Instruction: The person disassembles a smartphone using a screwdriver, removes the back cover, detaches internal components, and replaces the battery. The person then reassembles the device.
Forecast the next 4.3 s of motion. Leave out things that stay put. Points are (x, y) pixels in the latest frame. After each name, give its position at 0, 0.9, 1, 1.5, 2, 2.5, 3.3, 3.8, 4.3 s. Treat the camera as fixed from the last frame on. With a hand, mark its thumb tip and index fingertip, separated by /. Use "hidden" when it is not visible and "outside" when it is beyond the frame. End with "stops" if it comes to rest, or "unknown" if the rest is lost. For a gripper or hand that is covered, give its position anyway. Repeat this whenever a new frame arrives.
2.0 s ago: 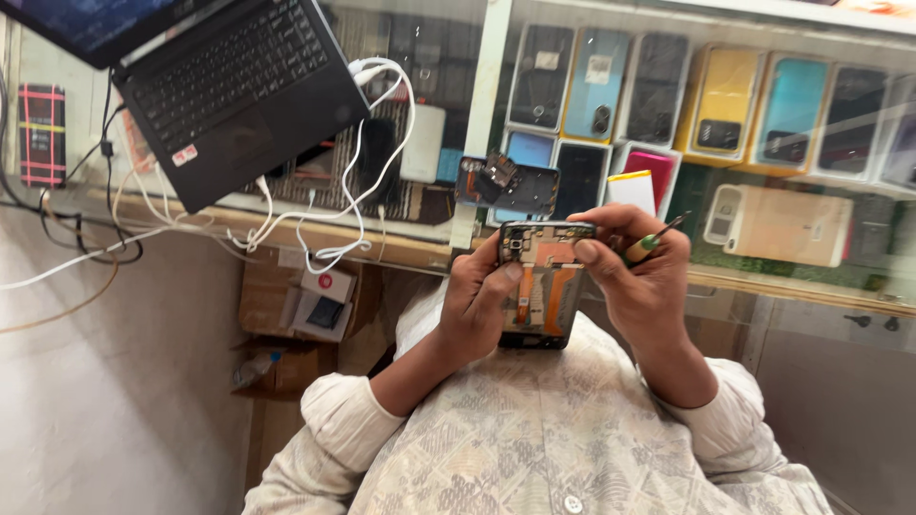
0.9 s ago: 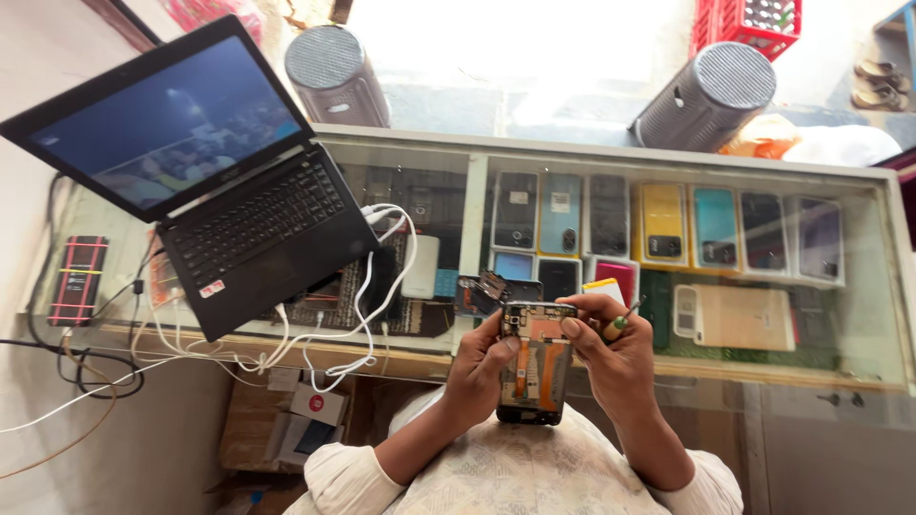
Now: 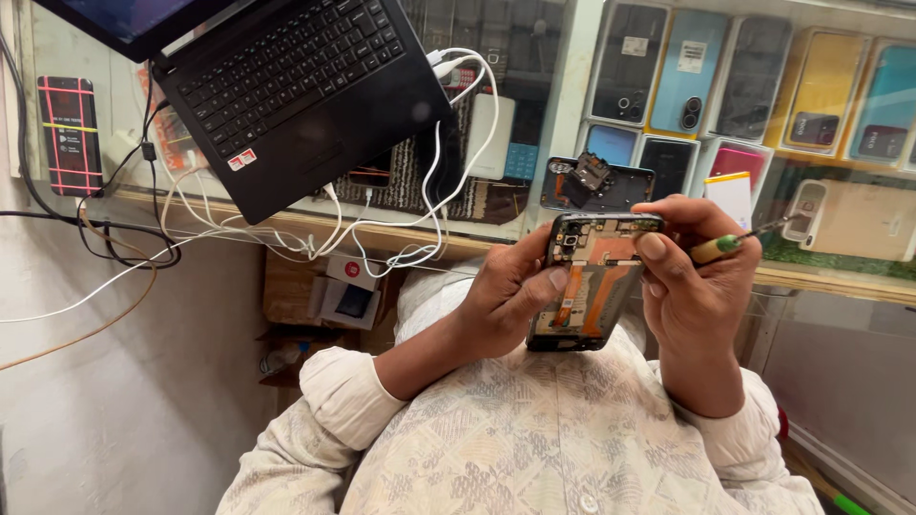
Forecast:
opened smartphone with exposed internals: (590, 279) (542, 282) (536, 284) (496, 284) (502, 258) (573, 243) (724, 283) (842, 316) (897, 340)
green and yellow screwdriver: (728, 245) (678, 269) (670, 270) (611, 244) (612, 233) (657, 217) (822, 257) outside outside
left hand: (559, 270)/(589, 234) (520, 277)/(542, 236) (510, 277)/(538, 234) (473, 262)/(504, 225) (496, 248)/(510, 209) (566, 259)/(577, 215) (715, 299)/(750, 252) (829, 330)/(880, 292) (869, 351)/outside
right hand: (654, 237)/(650, 211) (595, 258)/(601, 234) (588, 258)/(595, 235) (541, 238)/(545, 211) (557, 228)/(574, 206) (605, 239)/(611, 214) (763, 277)/(763, 250) (886, 308)/(884, 284) (906, 293)/(906, 295)

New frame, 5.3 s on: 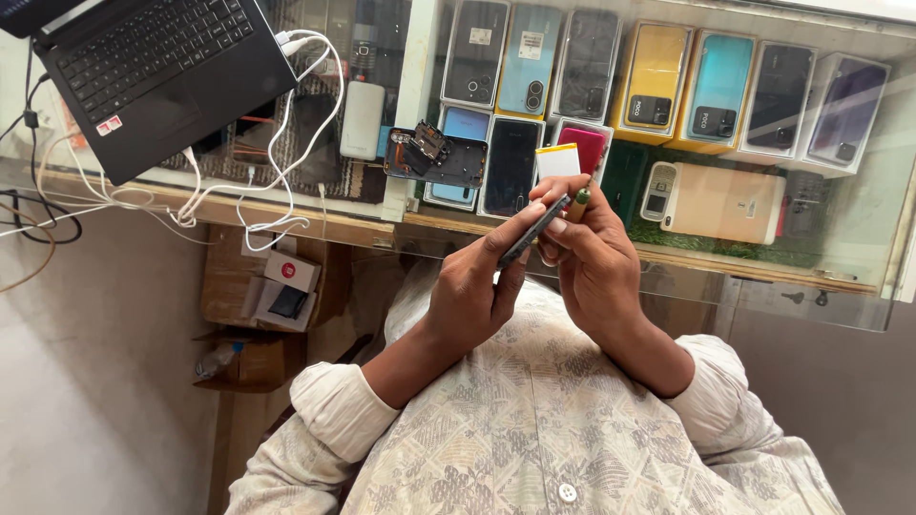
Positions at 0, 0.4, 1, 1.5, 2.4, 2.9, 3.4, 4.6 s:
opened smartphone with exposed internals: (534, 232) (557, 246) (528, 268) (532, 279) (533, 286) (530, 288) (518, 291) (412, 240)
green and yellow screwdriver: (581, 197) (579, 201) (617, 223) (611, 229) (623, 242) (617, 243) (600, 247) (616, 175)
left hand: (527, 251)/(533, 206) (541, 261)/(554, 219) (521, 246)/(522, 203) (526, 256)/(527, 210) (554, 266)/(539, 239) (552, 266)/(534, 239) (537, 269)/(522, 245) (408, 210)/(410, 195)
right hand: (556, 217)/(556, 200) (567, 223)/(564, 213) (577, 247)/(572, 233) (564, 261)/(569, 243) (585, 256)/(572, 250) (579, 254)/(568, 249) (564, 258)/(553, 252) (612, 187)/(623, 165)

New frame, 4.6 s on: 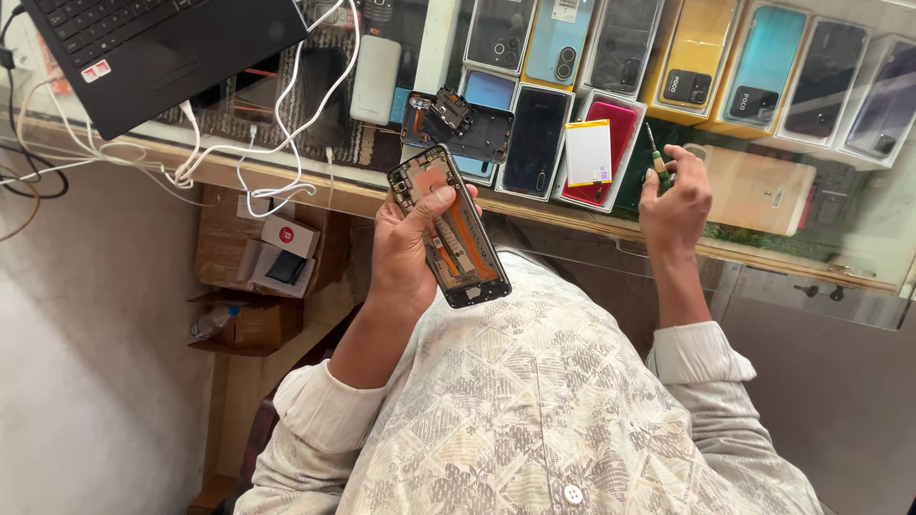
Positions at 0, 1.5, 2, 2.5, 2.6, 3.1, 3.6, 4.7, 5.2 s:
opened smartphone with exposed internals: (449, 226) (387, 125) (389, 126) (405, 126) (408, 130) (423, 138) (428, 143) (433, 137) (437, 147)
white and yellow phone battery: (588, 152) (578, 138) (549, 142) (552, 147) (552, 147) (482, 168) (449, 173) (459, 170) (459, 181)
left hand: (447, 193)/(449, 176) (370, 94)/(378, 77) (374, 100)/(385, 77) (398, 116)/(396, 81) (403, 119)/(401, 87) (417, 145)/(414, 102) (402, 158)/(417, 109) (418, 164)/(423, 115) (418, 163)/(431, 120)
right hand: (652, 173)/(667, 149) (582, 137)/(587, 122) (553, 143)/(563, 121) (557, 151)/(566, 128) (556, 150)/(565, 127) (487, 178)/(496, 145) (449, 179)/(466, 126) (434, 215)/(437, 128) (428, 216)/(436, 136)

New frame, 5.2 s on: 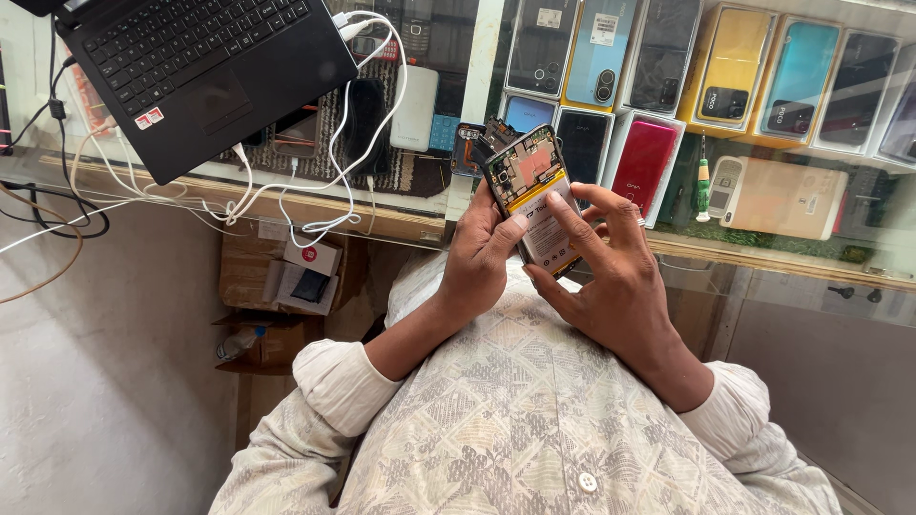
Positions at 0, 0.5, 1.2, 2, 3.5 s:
opened smartphone with exposed internals: (540, 203) (538, 222) (542, 256) (561, 275) (580, 266)
white and yellow phone battery: (551, 229) (548, 242) (547, 277) (557, 299) (574, 292)
left hand: (518, 217)/(525, 174) (516, 230)/(526, 190) (531, 251)/(537, 222) (555, 276)/(560, 244) (560, 266)/(576, 259)
right hand: (531, 269)/(549, 198) (543, 261)/(585, 195) (556, 287)/(556, 251) (584, 270)/(577, 239) (598, 269)/(602, 241)

